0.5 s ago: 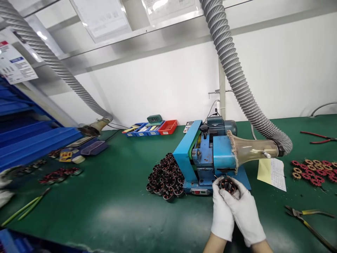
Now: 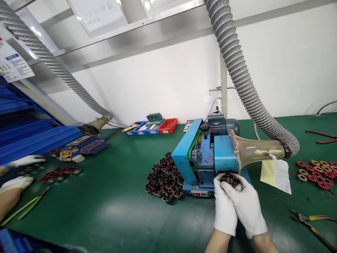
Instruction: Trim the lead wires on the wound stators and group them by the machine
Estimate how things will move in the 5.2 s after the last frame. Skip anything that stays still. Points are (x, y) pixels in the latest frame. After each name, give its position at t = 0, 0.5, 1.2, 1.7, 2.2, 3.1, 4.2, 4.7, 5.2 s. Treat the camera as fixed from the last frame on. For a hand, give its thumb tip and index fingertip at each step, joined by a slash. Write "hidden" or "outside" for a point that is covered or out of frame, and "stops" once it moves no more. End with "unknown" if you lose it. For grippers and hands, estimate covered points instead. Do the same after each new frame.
black wound stator with copper coils: (230, 181) (230, 181) (222, 227) (216, 233) (211, 237) (210, 237) (131, 212) (127, 182) (127, 182)
yellow and white paper sheet: (275, 175) (275, 175) (275, 175) (268, 174) stops
left hand: (220, 175)/(225, 174) (222, 174)/(225, 174) (230, 235)/(223, 213) unknown
right hand: (223, 181)/(227, 175) (223, 180)/(227, 175) outside/(235, 213) unknown

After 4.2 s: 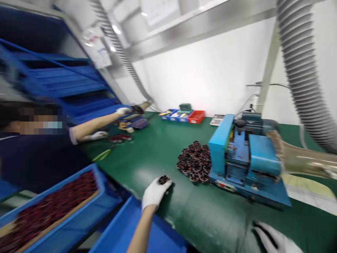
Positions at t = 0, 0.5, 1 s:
black wound stator with copper coils: (164, 181) (162, 157) (162, 157)
left hand: (170, 180)/(167, 180) (177, 168)/(176, 163) (205, 223)/(205, 215)

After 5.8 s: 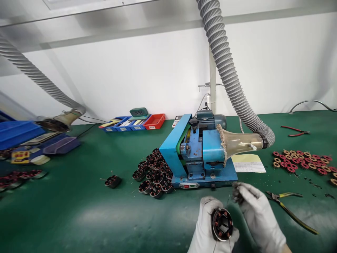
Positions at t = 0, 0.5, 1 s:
black wound stator with copper coils: (222, 224) (221, 208) (221, 205)
left hand: (233, 230)/(225, 210) (229, 214)/(220, 192) (223, 216)/(229, 196)
right hand: (237, 189)/(235, 183) (236, 185)/(232, 179) (230, 218)/(231, 190)

